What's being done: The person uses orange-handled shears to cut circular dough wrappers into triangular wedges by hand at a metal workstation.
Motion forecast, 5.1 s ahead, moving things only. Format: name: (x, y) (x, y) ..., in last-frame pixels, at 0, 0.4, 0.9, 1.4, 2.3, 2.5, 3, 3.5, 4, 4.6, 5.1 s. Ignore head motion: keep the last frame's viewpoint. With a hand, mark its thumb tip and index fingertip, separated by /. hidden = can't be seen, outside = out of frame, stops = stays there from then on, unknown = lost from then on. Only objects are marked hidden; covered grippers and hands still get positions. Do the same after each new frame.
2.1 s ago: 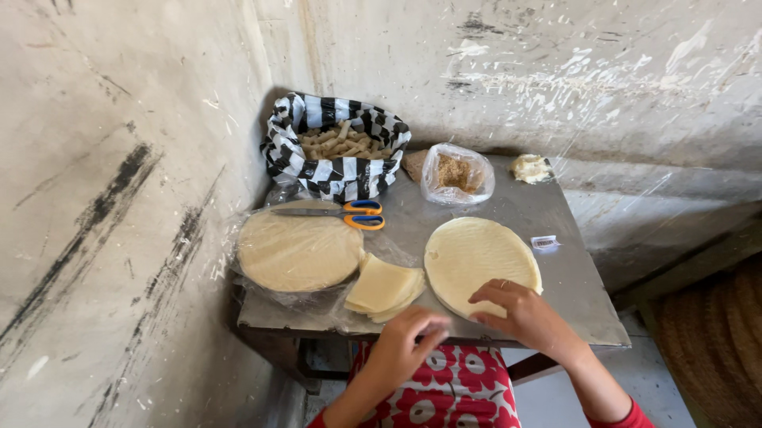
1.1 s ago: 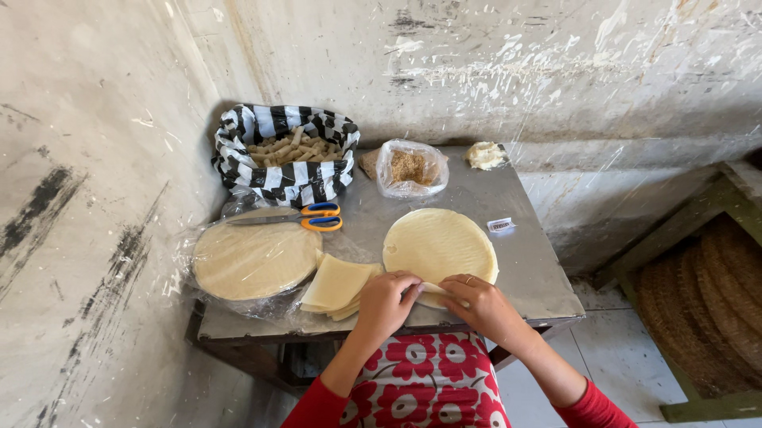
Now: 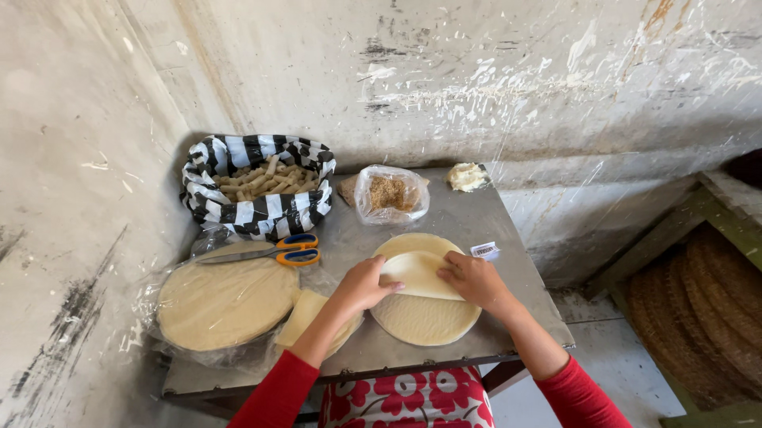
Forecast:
folded bunch of dough wrappers: (420, 267) (419, 264) (420, 266) (415, 261) (399, 277) (407, 293) (427, 275) (423, 253) (418, 246) (416, 241) (416, 239)
left hand: (402, 285)/(384, 266) (395, 277)/(385, 259) (407, 299)/(404, 279) (394, 288)/(405, 281) outside (346, 392)/(349, 378) (355, 215)/(413, 224) (419, 245)/(419, 236) (414, 247)/(415, 242) (413, 240)/(416, 237) (413, 247)/(413, 245)
right hand: (439, 272)/(448, 267) (440, 268)/(448, 264) (440, 269)/(445, 263) (439, 277)/(431, 267) (420, 277)/(414, 268) (423, 276)/(415, 270) (447, 266)/(443, 265) (449, 248)/(440, 234) (449, 232)/(433, 240) (453, 221)/(446, 226) (298, 267)/(287, 247)

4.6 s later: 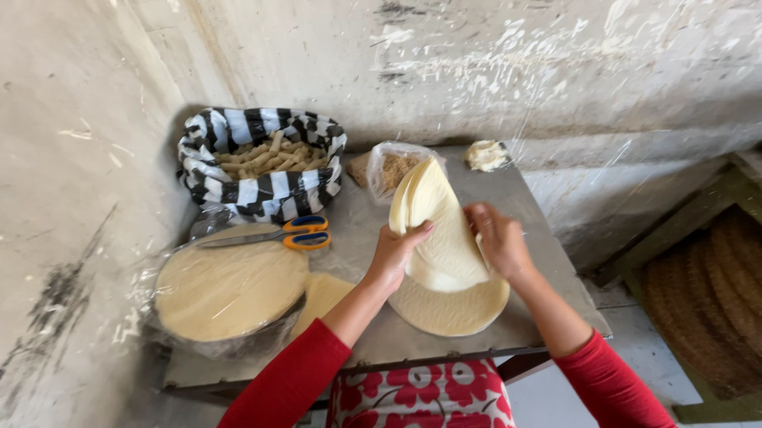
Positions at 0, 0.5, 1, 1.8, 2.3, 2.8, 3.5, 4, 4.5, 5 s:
orange-handled scissors: (277, 235) (271, 245) (271, 244) (521, 317) (482, 364) (487, 360) (457, 366) (463, 347) (465, 360) (472, 362)
folded bunch of dough wrappers: (437, 228) (443, 226) (434, 230) (430, 226) (398, 216) (415, 222) (376, 201) (396, 218) (388, 217) (395, 233)
left hand: (431, 228)/(433, 224) (432, 235)/(431, 233) (417, 228)/(422, 229) (420, 224)/(423, 220) (381, 208)/(385, 196) (398, 213)/(403, 201) (362, 192)/(374, 182) (381, 208)/(391, 195) (376, 214)/(377, 193) (380, 227)/(386, 209)
right hand: (476, 207)/(468, 212) (308, 257)/(295, 236) (297, 250)/(298, 233) (518, 355)/(497, 325) (525, 398)/(464, 392) (543, 394)/(451, 384) (522, 421)/(420, 398) (524, 394)/(426, 387) (527, 407)/(434, 398) (539, 415)/(442, 404)

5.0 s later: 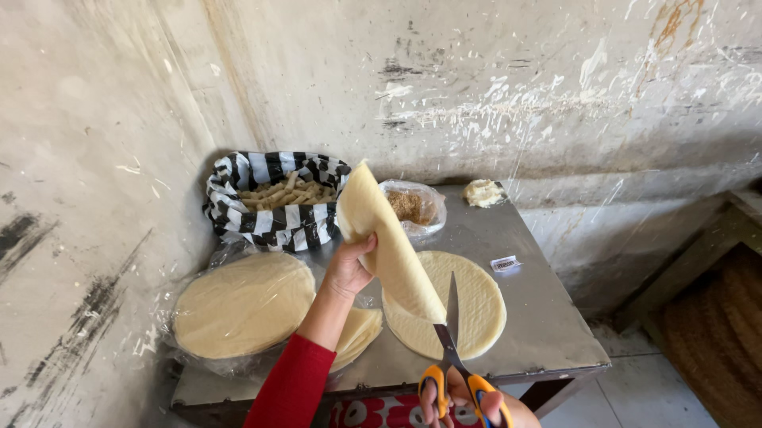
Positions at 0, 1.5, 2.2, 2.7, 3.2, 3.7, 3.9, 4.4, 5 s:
orange-handled scissors: (451, 354) (440, 367) (441, 375) (451, 370) (445, 360) (441, 364) (447, 359) (449, 347) (463, 342)
folded bunch of dough wrappers: (387, 244) (396, 265) (403, 278) (413, 284) (414, 300) (416, 309) (418, 306) (428, 307) (435, 310)
left hand: (373, 238)/(380, 223) (384, 257)/(392, 237) (392, 270)/(402, 247) (397, 276)/(407, 253) (402, 286)/(415, 261) (410, 292)/(424, 269) (412, 292)/(426, 269) (417, 299)/(433, 269) (425, 304)/(435, 270)
right hand: (507, 397)/(427, 398) (439, 399)/(424, 398) (452, 404)/(412, 379) (448, 360)/(429, 398) (468, 411)/(405, 376) (447, 397)/(399, 384) (468, 397)/(408, 361) (476, 403)/(408, 379) (489, 387)/(426, 371)

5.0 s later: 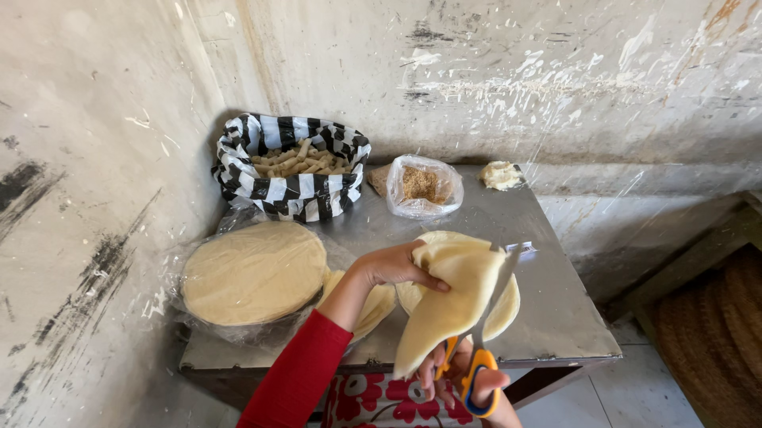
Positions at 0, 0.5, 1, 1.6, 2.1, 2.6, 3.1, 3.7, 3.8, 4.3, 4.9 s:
orange-handled scissors: (479, 331) (495, 312) (509, 270) (492, 272) (505, 273) stops
folded bunch of dough wrappers: (452, 297) (459, 290) (448, 238) (429, 228) (439, 266) (440, 238) (434, 242) (435, 245) (431, 245) (413, 237) (402, 210)
left hand: (445, 290)/(454, 257) (450, 276)/(465, 246) (441, 237)/(440, 225) (423, 220)/(425, 216) (438, 250)/(443, 237) (429, 239)/(435, 226) (430, 253)/(418, 242) (438, 232)/(434, 233) (433, 230)/(428, 231) (401, 213)/(405, 208) (386, 198)/(397, 188)
right hand: (510, 379)/(441, 358) (527, 345)/(466, 343) (508, 290)/(492, 295) (499, 276)/(517, 258) (441, 249)/(427, 213) (461, 243)/(457, 219) (452, 254)/(448, 238) (460, 228)/(459, 218) (464, 225)/(460, 215) (438, 232)/(437, 219) (425, 245)/(417, 231)

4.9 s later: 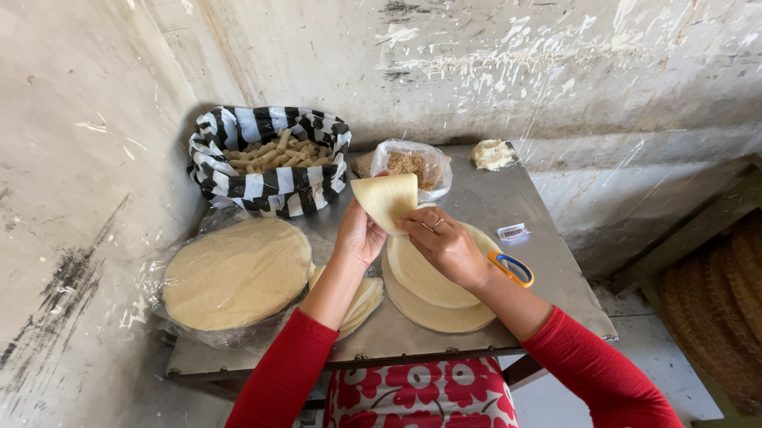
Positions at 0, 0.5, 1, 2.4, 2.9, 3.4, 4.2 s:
orange-handled scissors: (491, 262) (491, 262) (491, 262) (491, 262) (486, 265) (523, 257) (463, 329)
folded bunch of dough wrappers: (388, 200) (382, 198) (381, 208) (391, 204) (391, 214) (392, 218) (395, 222)
left hand: (372, 188)/(383, 177) (367, 192)/(379, 185) (366, 198)/(346, 199) (375, 183)/(377, 183) (377, 183)/(387, 182) stops
right hand: (413, 236)/(403, 223) (406, 241)/(392, 217) (406, 238)/(398, 224) (455, 233)/(455, 212) (495, 285)/(505, 259) (529, 291)/(511, 272) (514, 372)/(455, 381)

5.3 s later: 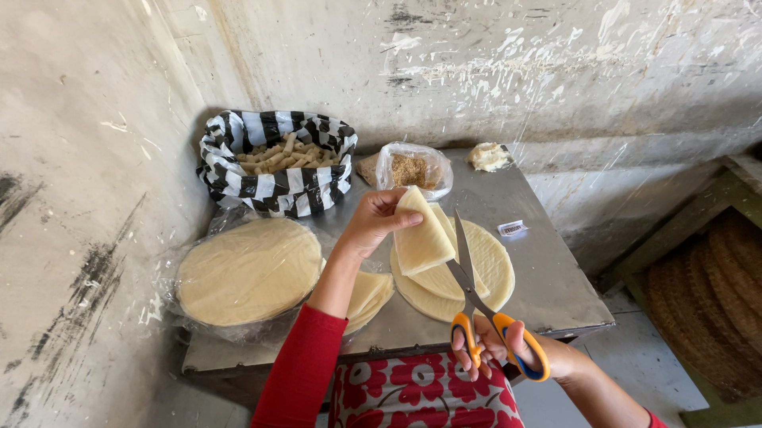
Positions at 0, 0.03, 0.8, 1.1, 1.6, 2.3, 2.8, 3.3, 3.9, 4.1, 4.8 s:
folded bunch of dough wrappers: (421, 235) (421, 235) (421, 235) (424, 239) (425, 242) (428, 248) (425, 246) (429, 252) (426, 262) (423, 254) (425, 267)
left hand: (417, 220)/(419, 211) (417, 220)/(418, 211) (416, 218)/(416, 210) (420, 224)/(420, 217) (418, 225)/(418, 216) (427, 235)/(430, 224) (424, 232)/(427, 218) (431, 241)/(433, 230) (429, 250)/(432, 240) (424, 244)/(428, 232) (428, 260)/(427, 252)
right hand: (529, 326)/(459, 348) (529, 325)/(459, 347) (525, 329)/(459, 345) (527, 326)/(457, 343) (530, 328)/(487, 347) (518, 339)/(461, 353) (517, 331)/(483, 349) (512, 349)/(455, 352) (511, 344)/(458, 354) (507, 334)/(471, 349) (507, 337)/(458, 355)

